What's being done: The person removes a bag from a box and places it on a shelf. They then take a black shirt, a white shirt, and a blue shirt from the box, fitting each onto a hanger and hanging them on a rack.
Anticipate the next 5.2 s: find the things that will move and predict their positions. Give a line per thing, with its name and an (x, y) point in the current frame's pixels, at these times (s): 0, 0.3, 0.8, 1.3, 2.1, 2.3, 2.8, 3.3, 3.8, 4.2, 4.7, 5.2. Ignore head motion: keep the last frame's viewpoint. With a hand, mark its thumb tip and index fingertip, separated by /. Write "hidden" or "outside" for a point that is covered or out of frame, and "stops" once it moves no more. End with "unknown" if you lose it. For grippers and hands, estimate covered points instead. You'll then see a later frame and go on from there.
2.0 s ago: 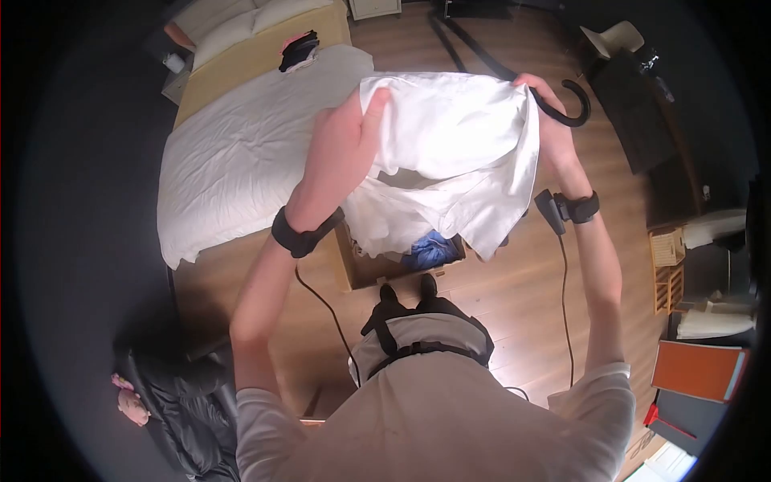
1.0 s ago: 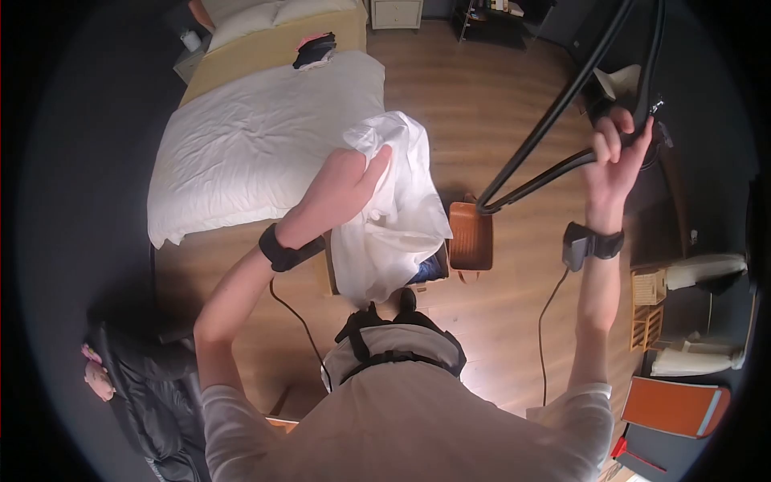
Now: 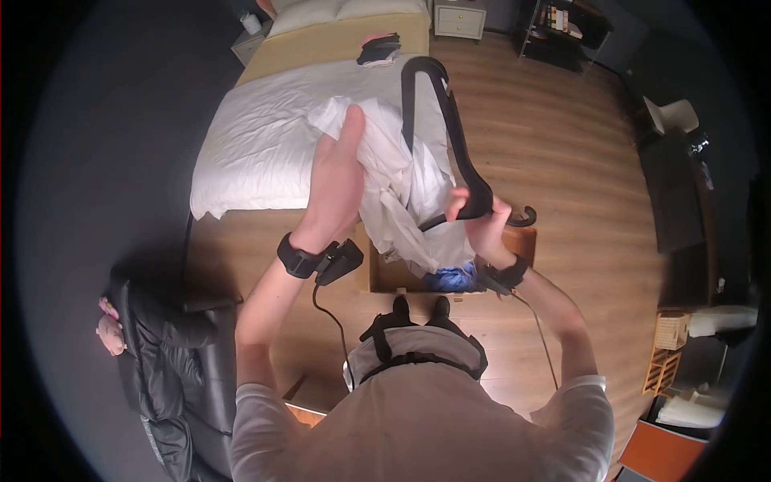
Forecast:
white shirt: (400, 187) (397, 183) (383, 186) (418, 207) (437, 239) (441, 242) (495, 273) (559, 294) (596, 305) (593, 308) (590, 279) (633, 280)
black hanger: (455, 163) (473, 160) (414, 177) (455, 190) (461, 198) (469, 201) (515, 224) (586, 263) (623, 275) (621, 274) (626, 264) (665, 256)
left hand: (356, 112)/(380, 112) (342, 111)/(377, 113) (285, 101)/(316, 112) (353, 178)/(345, 176) (416, 210)/(422, 187) (407, 209)/(411, 179) (493, 239)/(497, 209) (572, 273)/(581, 253) (607, 278)/(616, 261) (614, 280)/(625, 258) (581, 216)/(587, 211) (618, 259)/(621, 245)
right hand: (501, 190)/(455, 194) (526, 186)/(479, 196) (477, 186)/(453, 203) (512, 185)/(512, 208) (471, 194)/(483, 198) (479, 201)/(487, 199) (538, 255)/(547, 221) (605, 287)/(606, 280) (642, 316)/(648, 295) (618, 284)/(615, 276) (645, 258)/(629, 260) (681, 251)/(663, 266)

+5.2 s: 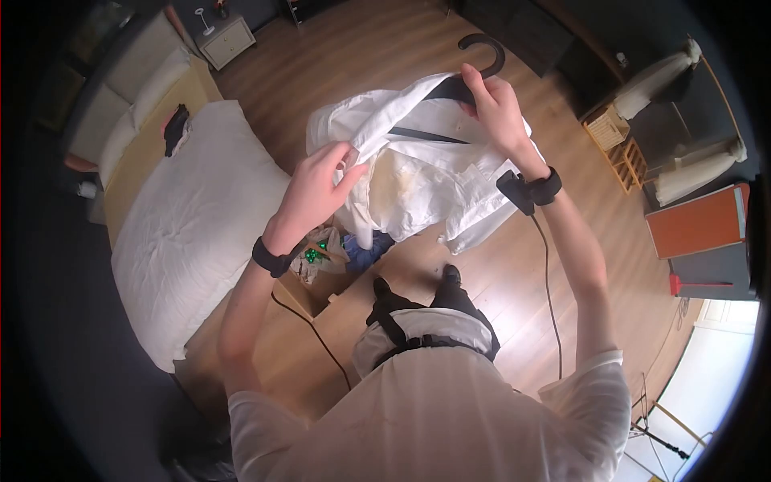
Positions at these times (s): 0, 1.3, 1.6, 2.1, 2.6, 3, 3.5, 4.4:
white shirt: (416, 163) (589, 137) (613, 137) (643, 146) (666, 134) (682, 117) (678, 100) (673, 91)
black hanger: (452, 94) (654, 108) (672, 110) (689, 124) (706, 112) (717, 97) (718, 86) (711, 78)
left hand: (362, 168)/(354, 150) (645, 133)/(642, 124) (657, 122)/(657, 118) (687, 135)/(686, 130) (693, 125)/(692, 121) (696, 114)/(695, 109) (694, 105)/(693, 101) (688, 96)/(686, 93)
right hand: (466, 70)/(466, 105) (652, 106)/(651, 103) (668, 109)/(671, 111) (685, 126)/(687, 126) (703, 113)/(705, 114) (716, 99)/(717, 99) (717, 87)/(717, 85) (711, 79)/(710, 76)

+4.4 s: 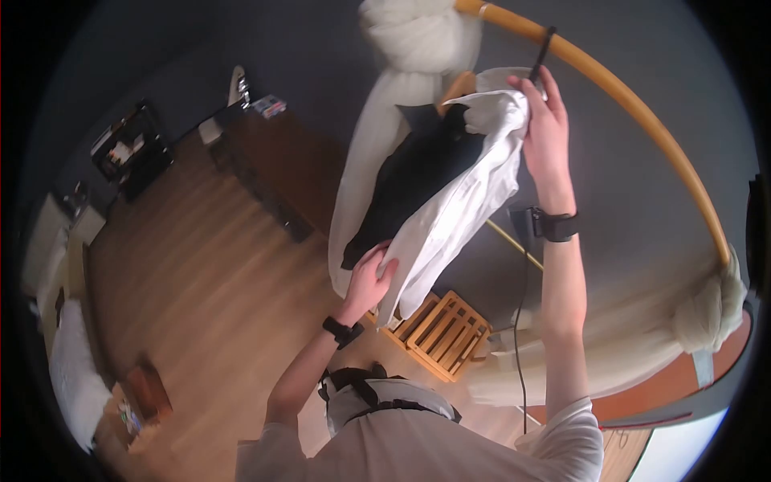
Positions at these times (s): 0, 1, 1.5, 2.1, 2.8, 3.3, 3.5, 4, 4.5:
white shirt: (464, 205) (322, 326) stops
left hand: (396, 261)/(394, 247) (273, 447)/(272, 446) outside outside outside unknown
right hand: (527, 83)/(531, 68) (337, 375)/(334, 373) (272, 427)/(280, 425) (169, 435)/(174, 434) (125, 446)/(128, 445) (118, 433)/(121, 433) (90, 418)/(92, 418) (109, 428)/(111, 427) (119, 419)/(119, 417)

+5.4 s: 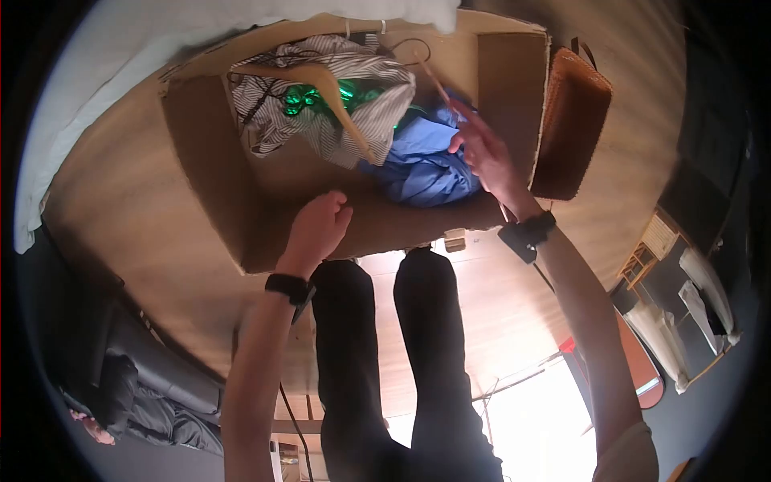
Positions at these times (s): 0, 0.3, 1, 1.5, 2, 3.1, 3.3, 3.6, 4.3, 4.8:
blue shirt: (428, 159) (428, 159) (457, 178) hidden hidden hidden hidden hidden hidden hidden
pink hanger: (470, 139) (541, 157) (573, 206) (652, 305) hidden hidden hidden hidden hidden hidden
left hand: (347, 211)/(340, 200) (414, 184)/(406, 154) (438, 247)/(439, 238) unknown
right hand: (465, 128)/(452, 111) (583, 154)/(556, 129) (613, 234)/(591, 237) (654, 456)/(660, 436) unknown

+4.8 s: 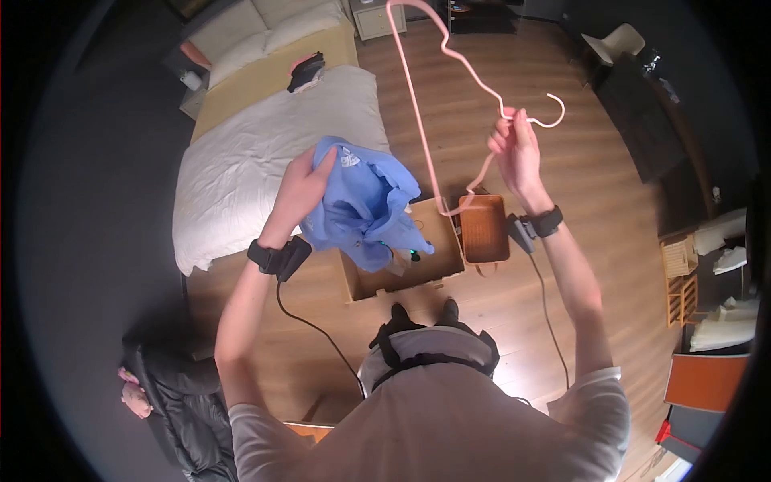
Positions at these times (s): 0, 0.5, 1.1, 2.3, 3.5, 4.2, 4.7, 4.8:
blue shirt: (361, 202) (373, 205) (384, 199) (448, 239) (434, 208) (490, 254) (541, 268) (548, 261)
pink hanger: (464, 114) (408, 156) (411, 172) (455, 180) (394, 144) (497, 202) (547, 215) (552, 210)
left hand: (333, 150)/(336, 155) (295, 127)/(318, 129) (310, 179)/(305, 153) (451, 176)/(449, 158) (388, 133)/(389, 131) (485, 207)/(474, 167) (519, 226)/(512, 209) (540, 281)/(544, 253)
right hand: (520, 112)/(498, 113) (459, 155)/(441, 166) (469, 151)/(470, 168) (458, 183)/(470, 184) (550, 206)/(553, 182) (487, 186)/(466, 169) (528, 193)/(511, 174) (531, 182)/(521, 178)

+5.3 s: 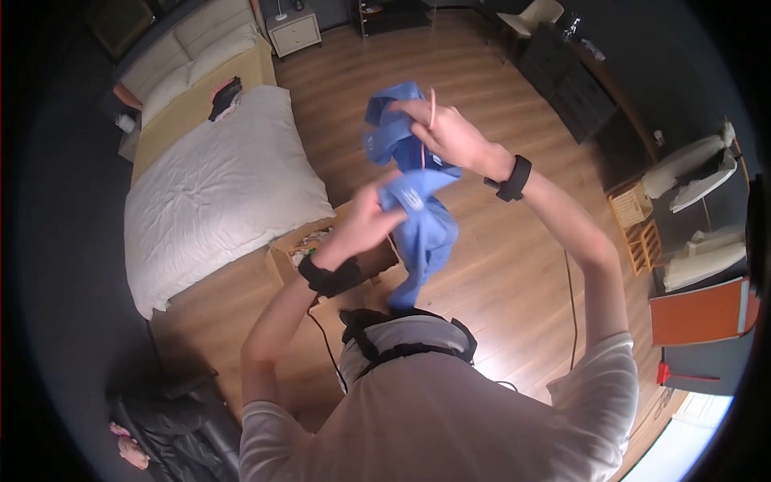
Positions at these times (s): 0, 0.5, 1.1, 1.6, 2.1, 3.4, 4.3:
blue shirt: (416, 199) (370, 199) (332, 180) (345, 173) (436, 168) (626, 156) (657, 128)
pink hanger: (425, 147) (402, 136) (366, 120) (395, 115) (512, 82) (635, 143) (666, 123)
left hand: (411, 212)/(415, 183) (327, 193)/(332, 188) (290, 206)/(300, 204) (316, 189)/(317, 179) (376, 195)/(377, 173) (607, 177)/(612, 163) (662, 120)/(659, 117)
right hand: (417, 122)/(397, 99) (417, 104)/(397, 99) (374, 78)/(368, 80) (407, 70)/(406, 79) (520, 60)/(511, 63) (646, 128)/(642, 123) (668, 118)/(666, 112)

